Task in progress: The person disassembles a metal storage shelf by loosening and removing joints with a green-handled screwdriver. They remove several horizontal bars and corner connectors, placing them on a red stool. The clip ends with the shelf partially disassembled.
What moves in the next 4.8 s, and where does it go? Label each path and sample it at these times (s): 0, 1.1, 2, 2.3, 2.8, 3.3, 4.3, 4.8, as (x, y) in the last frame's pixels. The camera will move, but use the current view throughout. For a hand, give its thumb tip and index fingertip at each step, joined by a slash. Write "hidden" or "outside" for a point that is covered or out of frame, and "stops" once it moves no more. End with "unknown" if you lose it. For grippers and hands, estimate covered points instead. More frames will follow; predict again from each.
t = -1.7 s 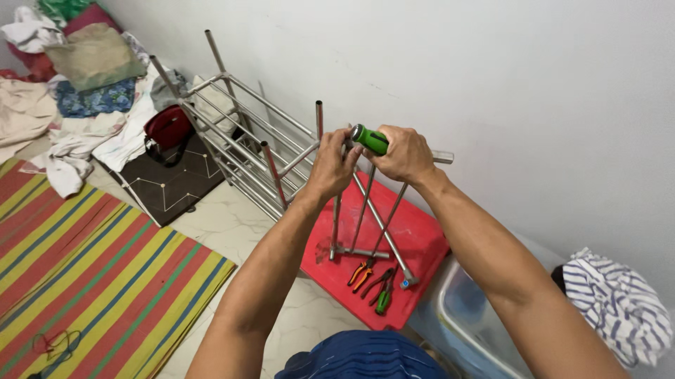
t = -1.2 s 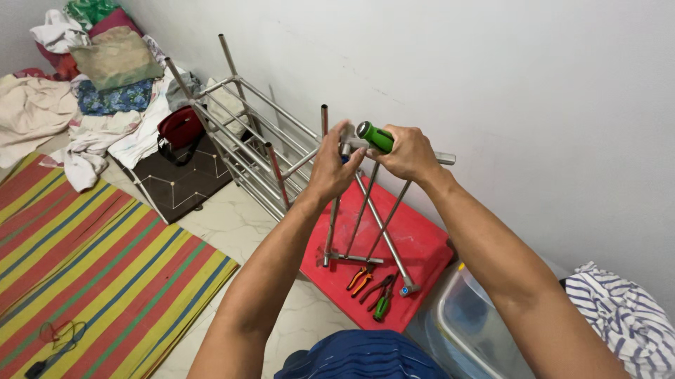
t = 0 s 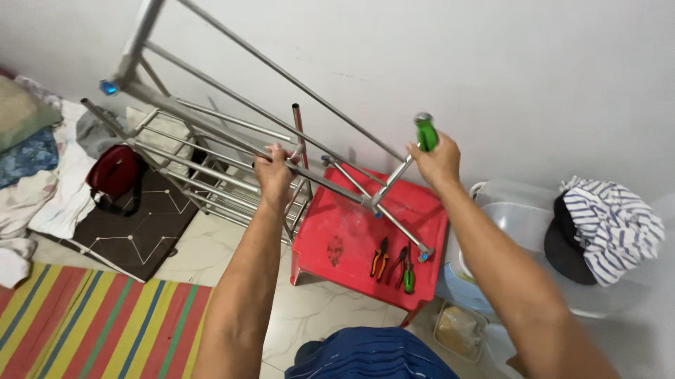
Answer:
green-handled screwdriver: (427, 145) (439, 160) (441, 154) (443, 156) (458, 166) (462, 168) (401, 129) (403, 134)
steel shelf panel with blue-tipped connectors: (264, 114) (285, 73) (293, 66) (301, 65) (282, 83) (289, 103) (360, 171) (375, 184)
left hand: (278, 145)/(277, 151) (404, 182)/(404, 164) (403, 191)/(413, 163) (406, 195)/(415, 161) (328, 141)/(328, 113) (254, 114)/(259, 110) (306, 142)/(316, 144) (365, 170)/(360, 171)
right hand: (409, 148)/(422, 145) (426, 143)/(423, 148) (430, 133)/(426, 139) (434, 133)/(430, 140) (445, 146)/(440, 149) (451, 154)/(447, 153) (382, 123)/(375, 126) (384, 121)/(376, 123)

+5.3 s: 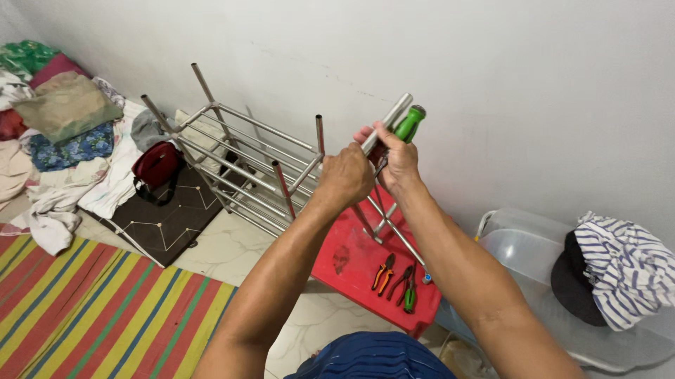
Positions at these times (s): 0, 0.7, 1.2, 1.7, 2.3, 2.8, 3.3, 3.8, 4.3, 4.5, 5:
green-handled screwdriver: (399, 141) (402, 141) (399, 141) (397, 139) (411, 134) (405, 137) (485, 196) (497, 203) (490, 182) (483, 180) (440, 167)
steel shelf panel with blue-tipped connectors: (374, 189) (369, 198) (385, 193) (379, 195) (378, 190) (370, 170) (353, 170) (353, 157) (340, 147) (328, 145) (274, 105)
left hand: (365, 163)/(356, 159) (378, 157)/(366, 157) (375, 165)/(367, 155) (376, 167)/(366, 150) (381, 172)/(372, 166) (360, 144)/(349, 148) (244, 143)/(259, 147) (207, 130)/(229, 135) (175, 161)/(208, 140) (168, 162)/(209, 132) (383, 177)/(377, 171)
right hand: (380, 124)/(376, 125) (388, 123)/(383, 129) (382, 124)/(381, 131) (381, 122)/(381, 129) (402, 114)/(396, 123) (389, 120)/(383, 126) (464, 190)/(468, 191) (477, 192)/(477, 196) (473, 170)/(472, 172) (462, 171)/(461, 169) (425, 154)/(424, 152)

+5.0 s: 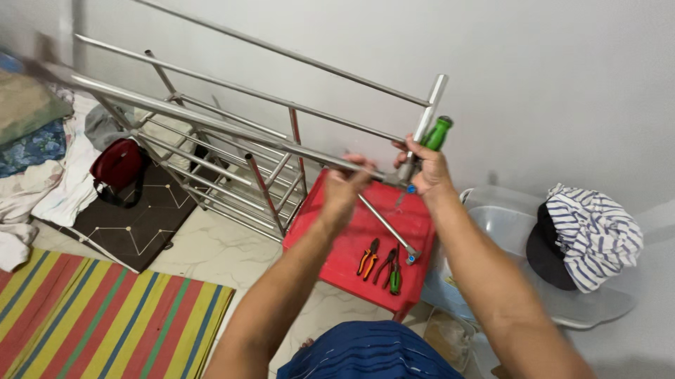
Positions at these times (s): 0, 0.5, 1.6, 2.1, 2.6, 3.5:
green-handled screwdriver: (426, 152) (413, 154) (406, 147) (405, 151) (408, 147) (403, 156)
steel shelf panel with blue-tipped connectors: (248, 95) (242, 75) (250, 78) (249, 71) (238, 72) (262, 59)
left hand: (370, 166)/(364, 160) (377, 170)/(367, 169) (351, 160)/(342, 158) (355, 163)/(343, 157) (358, 164)/(346, 158) (350, 164)/(341, 160)
right hand: (410, 139)/(409, 137) (397, 140)/(395, 141) (385, 143)/(389, 134) (384, 143)/(390, 136) (387, 141)/(392, 133) (385, 146)/(390, 139)

